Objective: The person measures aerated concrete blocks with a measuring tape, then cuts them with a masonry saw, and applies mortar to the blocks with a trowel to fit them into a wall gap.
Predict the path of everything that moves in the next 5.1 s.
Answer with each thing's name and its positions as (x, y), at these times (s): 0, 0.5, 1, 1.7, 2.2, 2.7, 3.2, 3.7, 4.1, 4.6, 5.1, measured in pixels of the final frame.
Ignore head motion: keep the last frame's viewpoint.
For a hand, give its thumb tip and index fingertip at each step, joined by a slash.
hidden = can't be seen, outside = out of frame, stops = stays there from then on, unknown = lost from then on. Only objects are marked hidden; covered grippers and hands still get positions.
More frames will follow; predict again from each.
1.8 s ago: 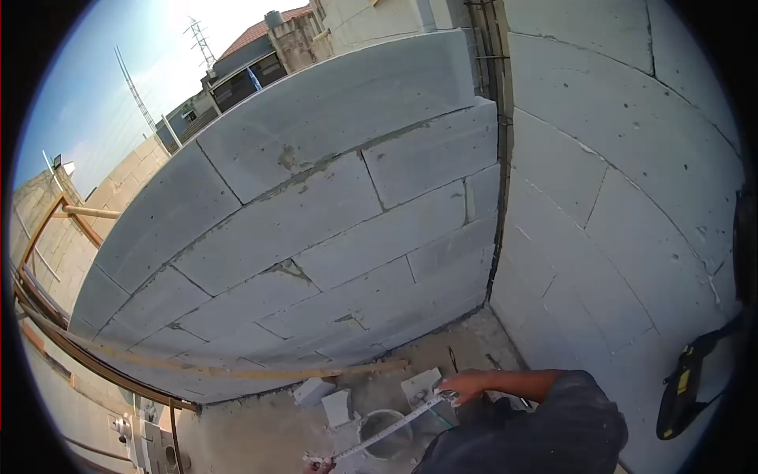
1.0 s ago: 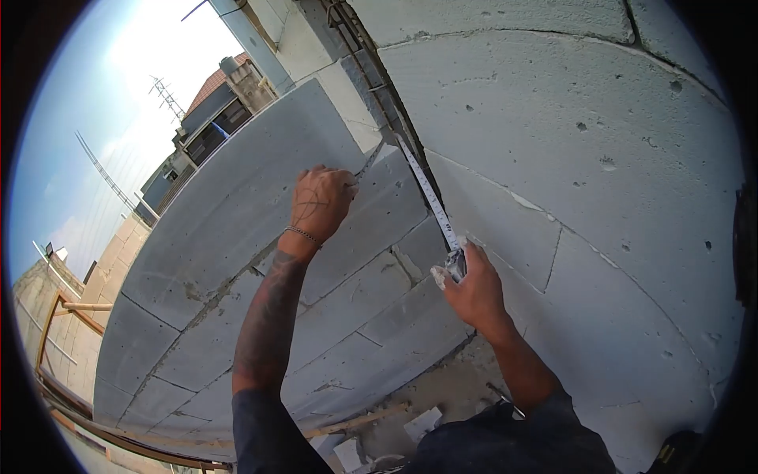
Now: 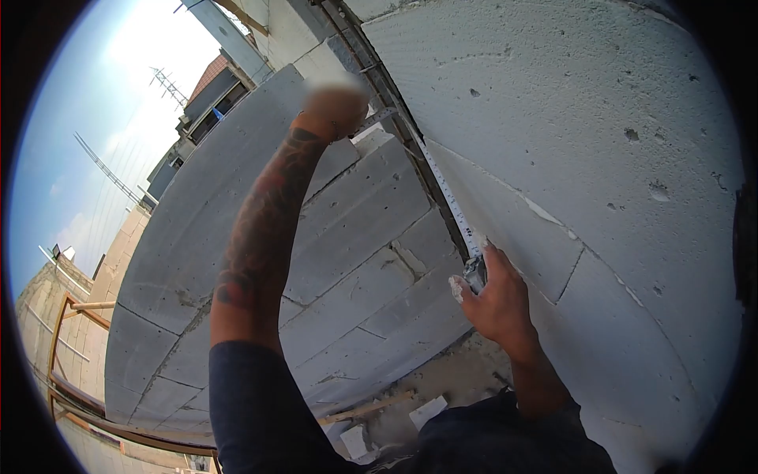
silver tape measure: (475, 275) (476, 262) (465, 274) (471, 268) (481, 260) (463, 378) (434, 444) outside outside outside outside
left hand: (355, 115)/(350, 120) (352, 114)/(350, 117) (350, 113)/(351, 114) (348, 113)/(348, 114) (348, 110)/(346, 113) (313, 362)/(312, 359) (303, 449)/(302, 441) outside outside outside outside
right hand: (460, 283)/(485, 244) (461, 269)/(485, 231) (449, 282)/(472, 241) (456, 275)/(477, 232) (467, 269)/(485, 227) (459, 390)/(461, 369) (434, 451)/(435, 439) outside outside outside outside

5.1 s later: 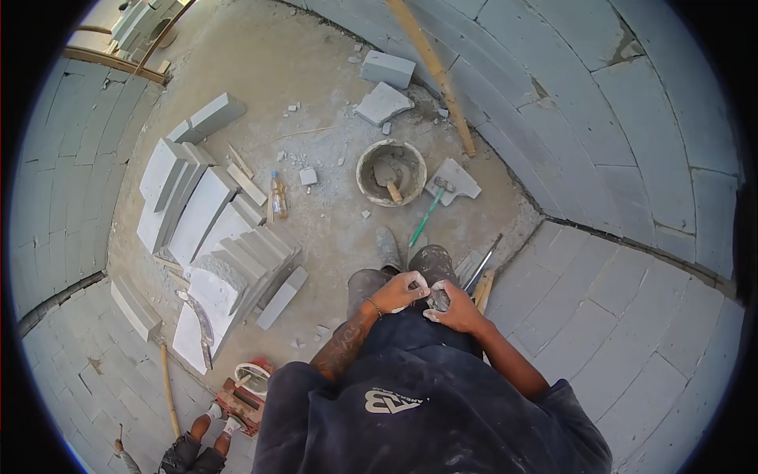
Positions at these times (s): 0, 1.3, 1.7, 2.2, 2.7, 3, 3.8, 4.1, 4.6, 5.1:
silver tape measure: (437, 301) (381, 250) (387, 252) (400, 252) (397, 243) (395, 238) (384, 300) (393, 331) (405, 341) (384, 332)
notched concrete block with pink marks: (454, 181) (454, 181) (454, 181) (454, 181) (453, 176) (460, 191) (428, 226) (364, 281) (321, 300) (321, 300)
curved sickle-shaped blade: (201, 320) (201, 320) (201, 320) (201, 320) (201, 320) (201, 320) (201, 320) (201, 320) (201, 320) (239, 361)
green-handled hammer: (426, 217) (455, 230) (486, 250) (469, 237) (487, 223) stops
left hand: (427, 292)/(423, 291) (387, 254)/(381, 258) (397, 255)/(389, 259) (404, 256)/(397, 260) (405, 248)/(396, 252) (405, 244)/(398, 247) (391, 293)/(389, 299) (397, 322)/(403, 326) (406, 332)/(416, 333) (387, 324)/(391, 330)
right hand: (427, 313)/(435, 288) (450, 218)/(448, 222) (477, 248)/(485, 251) (457, 222)/(464, 215) (444, 193)/(427, 179) (452, 206)/(437, 195) (440, 231)/(426, 219) (364, 284)/(346, 283) (258, 368)/(248, 374) (247, 367)/(243, 375)

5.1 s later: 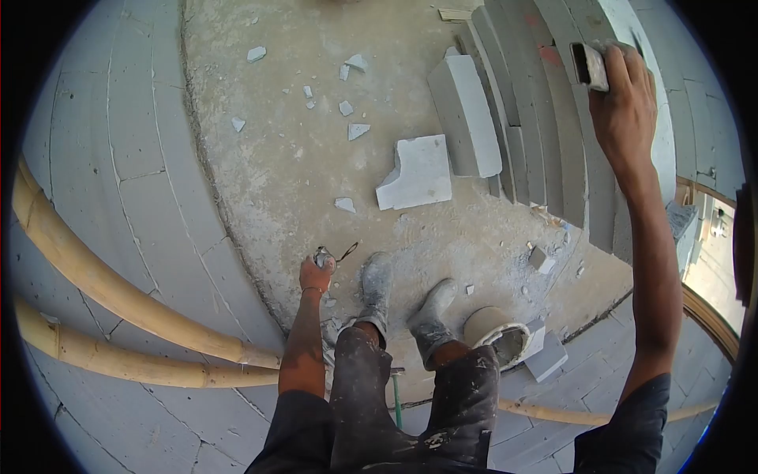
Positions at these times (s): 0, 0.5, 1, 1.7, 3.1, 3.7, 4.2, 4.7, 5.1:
silver tape measure: (322, 257) hidden hidden hidden (331, 170) stops
notched concrete block with pink marks: (418, 173) (418, 173) (418, 184) (406, 220) (420, 212) (418, 207) stops
curved sickle-shaped blade: (598, 65) (464, 248) (463, 249) (455, 241) (421, 169) (419, 172) (438, 146) (438, 138) (431, 130)
left hand: (330, 263)/(310, 255) (368, 154)/(353, 131) (435, 158)/(419, 138) (419, 196)/(412, 182) (417, 218)/(408, 191) stops
right hand: (596, 74)/(598, 47) (475, 289)/(468, 286) (471, 297)/(478, 279) (451, 280)/(462, 279) (452, 254)/(459, 239) (462, 247)/(467, 231) (478, 242)/(484, 227) (471, 238)/(482, 222) (470, 227)/(477, 211)

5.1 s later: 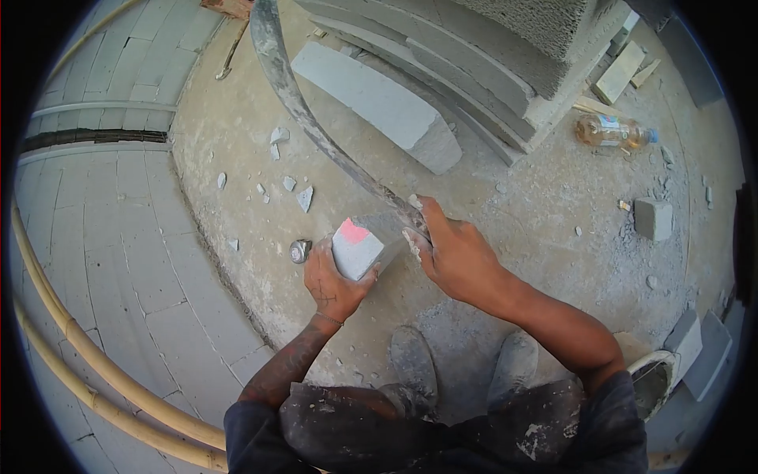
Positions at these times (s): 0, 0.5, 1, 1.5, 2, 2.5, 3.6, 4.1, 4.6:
notched concrete block with pink marks: (361, 250) (364, 245) (363, 245) (365, 244) (363, 245) (361, 250) (359, 253) (371, 253) (412, 270)
curved sickle-shaped blade: (326, 145) (370, 179) (380, 203) (387, 196) (368, 186) (349, 203) (367, 212) (499, 210) (535, 203)
left hand: (371, 267)/(331, 237) (371, 267)/(330, 236) (370, 266)/(332, 235) (371, 269)/(333, 238) (372, 268)/(333, 237) (370, 270)/(332, 237) (367, 262)/(324, 233) (311, 253)/(323, 246) (358, 274)/(365, 273)
right hand: (420, 243)/(420, 206) (425, 241)/(425, 215) (434, 253)/(434, 231) (439, 252)/(439, 228) (432, 252)/(428, 227) (417, 257)/(410, 233) (444, 279)/(437, 251) (541, 267)/(548, 239) (568, 261)/(579, 237)

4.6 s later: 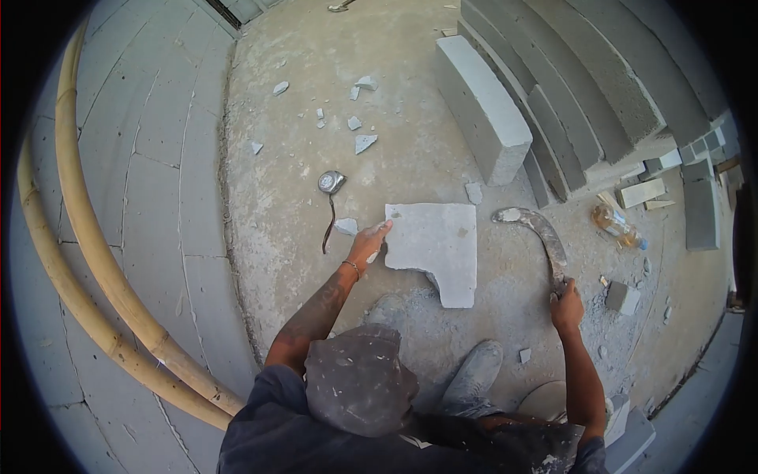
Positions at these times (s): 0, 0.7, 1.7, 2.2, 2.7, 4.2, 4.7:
notched concrete block with pink marks: (435, 245) (430, 257) (431, 203) stops
curved sickle-shaped blade: (551, 241) (526, 224) (555, 241) (476, 180) (466, 131) (475, 132) (466, 139)
left hand: (390, 224)/(387, 230) (408, 268)/(380, 250) (425, 222)/(415, 171) (432, 223)/(410, 179) stops
right hand: (554, 298)/(568, 283) (449, 306)/(475, 279) (551, 298)/(564, 287) (510, 271)/(518, 252) (498, 239)/(507, 216) stops

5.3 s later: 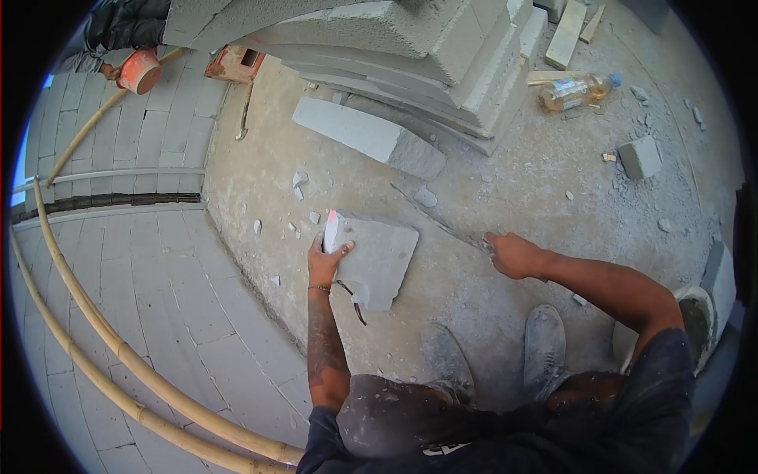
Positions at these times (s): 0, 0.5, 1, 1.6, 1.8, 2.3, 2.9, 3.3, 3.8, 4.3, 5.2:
silver tape measure: (331, 273) (331, 273) (333, 269) (374, 286) (385, 297) (410, 310) (483, 327) (429, 348) (412, 314) (381, 298) (373, 288)
notched concrete block with pink marks: (373, 256) (407, 259) (440, 259) (430, 260) (410, 262) (385, 277) stops
curved sickle-shaped blade: (444, 226) (545, 170) (539, 164) (546, 167) stops
left hand: (349, 243)/(334, 232) (369, 288)/(389, 286) (346, 280)/(325, 270) (358, 283)/(364, 275) (369, 298)/(377, 286) (411, 318)/(396, 301) (398, 304)/(393, 301) (397, 324)/(413, 296) (409, 327)/(407, 308) (382, 304)/(380, 287) (372, 286)/(378, 283)
right hand: (496, 261)/(491, 244) (581, 217)/(580, 188) (532, 253)/(523, 231) (442, 221)/(456, 201) (407, 225)/(414, 204) (399, 304)/(406, 304) (495, 353)/(475, 342) (420, 358)/(418, 334) (414, 306)/(418, 297) (404, 249)/(405, 245) (399, 249)/(396, 245)

